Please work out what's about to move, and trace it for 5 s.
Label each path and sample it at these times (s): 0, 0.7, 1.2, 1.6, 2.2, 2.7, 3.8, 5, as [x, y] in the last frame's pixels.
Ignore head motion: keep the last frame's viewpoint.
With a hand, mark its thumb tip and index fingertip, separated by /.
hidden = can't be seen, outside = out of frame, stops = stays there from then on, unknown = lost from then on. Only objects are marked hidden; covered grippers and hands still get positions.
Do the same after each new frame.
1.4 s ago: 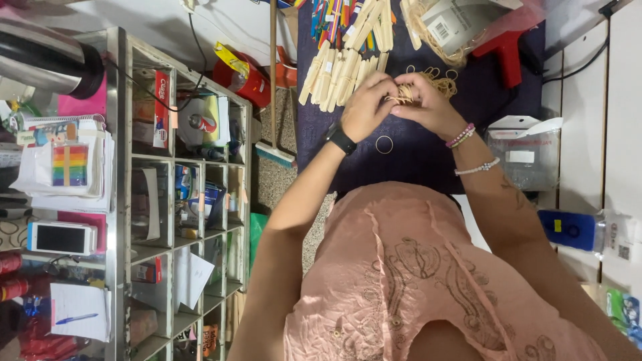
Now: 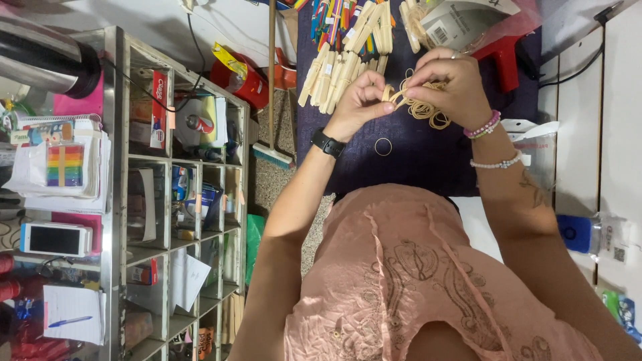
bundle of tan rubber bands: [393, 96] [387, 97] [381, 81] [377, 95] [384, 102] [383, 103] [384, 100] [390, 97]
thin pinkish rubber band: hidden hidden [410, 74] [395, 101] [393, 98] [393, 107] [387, 110] [394, 107]
left hand: [395, 107]/[385, 93] [396, 111]/[386, 90] [380, 87]/[373, 77] [375, 89]/[367, 77] [385, 106]/[376, 70] [383, 105]/[376, 87] [386, 111]/[376, 88] [391, 112]/[386, 84]
right hand: [401, 91]/[407, 84] [394, 102]/[392, 95] [420, 71]/[417, 77] [397, 98]/[395, 93] [396, 96]/[392, 89] [398, 100]/[390, 92] [389, 110]/[385, 90] [392, 101]/[396, 82]

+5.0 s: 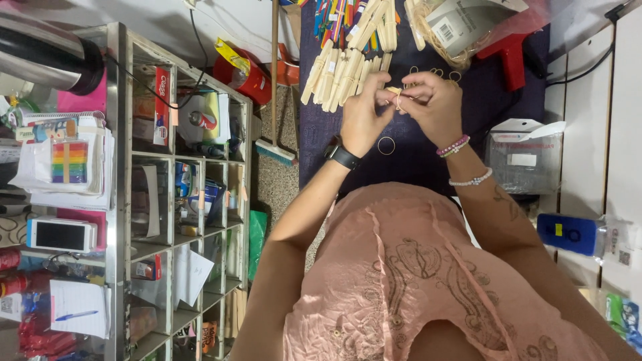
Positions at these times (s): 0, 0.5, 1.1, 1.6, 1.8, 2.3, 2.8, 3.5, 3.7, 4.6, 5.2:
bundle of tan rubber bands: [394, 94] [395, 97] [405, 81] [405, 89] [403, 102] [430, 89] hidden hidden hidden hidden hidden
thin pinkish rubber band: [398, 103] [401, 101] [431, 60] [419, 61] [430, 64] [441, 66] hidden hidden hidden hidden hidden
single pale rubber band: [386, 145] [386, 145] [386, 145] [386, 145] [386, 145] [386, 145] [386, 145] [484, 111] [494, 94] outside hidden
large labeled bag of rubber bands: [467, 25] [467, 25] [467, 25] [467, 25] [467, 25] [467, 25] [467, 25] [467, 25] [467, 25] [503, 23] [494, 6]
left hand: [395, 110]/[390, 80] [401, 102]/[393, 77] [395, 95]/[397, 84] [399, 107]/[398, 93] [392, 117]/[392, 107] [427, 103]/[422, 97] [410, 123]/[410, 114] [491, 97]/[496, 86] [515, 5]/outside [462, 42]/[478, 48] [467, 41]/[466, 51]
right hand: [396, 98]/[400, 78] [401, 93]/[409, 85] [449, 47]/[465, 45] [438, 31]/[453, 45] outside/[513, 10] [447, 49]/[456, 54] [458, 75]/[459, 74] [491, 100]/[497, 92] [520, 100]/[511, 101] outside [469, 24]/[483, 27]

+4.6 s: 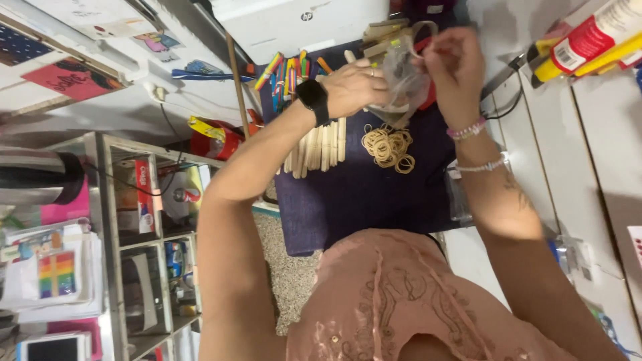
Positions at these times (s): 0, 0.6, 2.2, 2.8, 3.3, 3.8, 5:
large labeled bag of rubber bands: [401, 80] [393, 67] [385, 45] [371, 73] [373, 73] [396, 63] [385, 76]
left hand: [372, 101]/[386, 104] [376, 99]/[378, 107] [355, 30]/[335, 37] [393, 26]/[362, 32] [368, 8]/[357, 24] [394, 38]/[396, 24] [387, 95]/[378, 69]
right hand: [426, 47]/[437, 41] [374, 85]/[387, 86] [438, 24]/[439, 29] [459, 33]/[458, 24] [390, 107]/[366, 73] [401, 61]/[426, 29] [477, 162]/[467, 135]

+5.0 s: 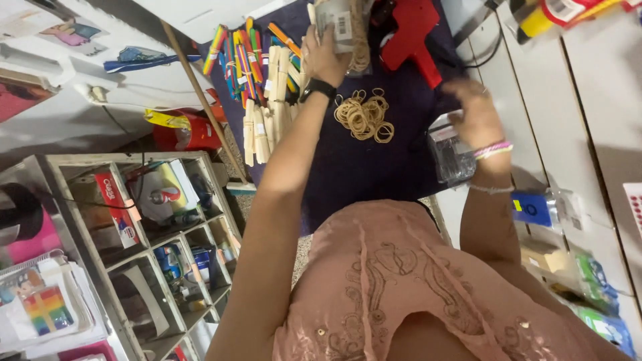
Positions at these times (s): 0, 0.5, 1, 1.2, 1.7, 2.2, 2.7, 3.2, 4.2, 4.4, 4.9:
large labeled bag of rubber bands: [344, 30] [322, 42] stops
small clear plastic bag: [451, 150] [450, 147] [381, 132] [353, 146] [302, 172] [309, 184] [309, 154] [281, 145] [325, 148] [314, 146] [295, 137]
left hand: [351, 52]/[335, 23] [384, 65]/[387, 51] [341, 115]/[338, 100] [324, 107]/[326, 106] [311, 99]/[312, 102] [298, 111]/[291, 121] [298, 135]/[301, 128] [278, 156]/[268, 111] [313, 128]/[303, 92] [299, 123]/[301, 88] [301, 101]/[299, 85]
right hand: [456, 116]/[442, 87] [452, 98]/[457, 102] [426, 77]/[433, 69] [374, 107]/[394, 87] [313, 113]/[322, 127] [320, 118]/[322, 119] [328, 123]/[325, 123] [369, 92]/[369, 87] [291, 89]/[304, 90] [296, 102]/[289, 106] [322, 91]/[306, 101]

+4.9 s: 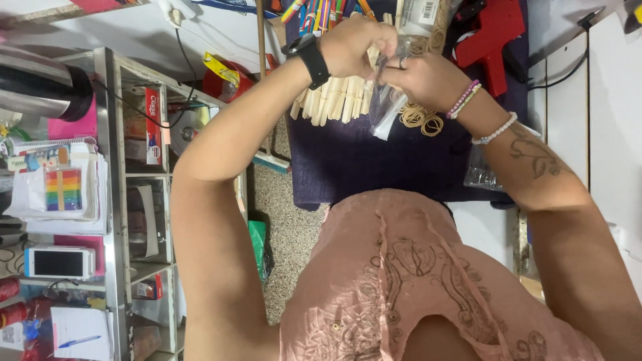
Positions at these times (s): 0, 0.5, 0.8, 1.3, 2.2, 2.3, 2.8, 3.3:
bundle of tan rubber bands: hidden hidden hidden hidden [396, 90] [398, 90] [336, 67] hidden
small clear plastic bag: [388, 92] [378, 75] [389, 81] [379, 87] [378, 72] [379, 71] [358, 53] [385, 64]
bundle of tan rubber bands: hidden [426, 106] [420, 58] [406, 70] [380, 50] [381, 53] [359, 67] [389, 82]
bundle of tan rubber bands: hidden hidden hidden hidden hidden hidden [407, 89] [378, 4]
left hand: [380, 79]/[386, 62] [363, 62]/[351, 45] [377, 84]/[396, 36] [372, 90]/[366, 75] [373, 77]/[380, 39] [372, 72]/[377, 33] [353, 52]/[354, 14] [377, 61]/[376, 33]
right hand: [400, 77]/[383, 82] [433, 77]/[432, 89] [386, 66]/[403, 48] [386, 68]/[393, 70] [402, 29]/[378, 35] [414, 22]/[386, 29] [413, 89]/[412, 91] [383, 13]/[391, 7]

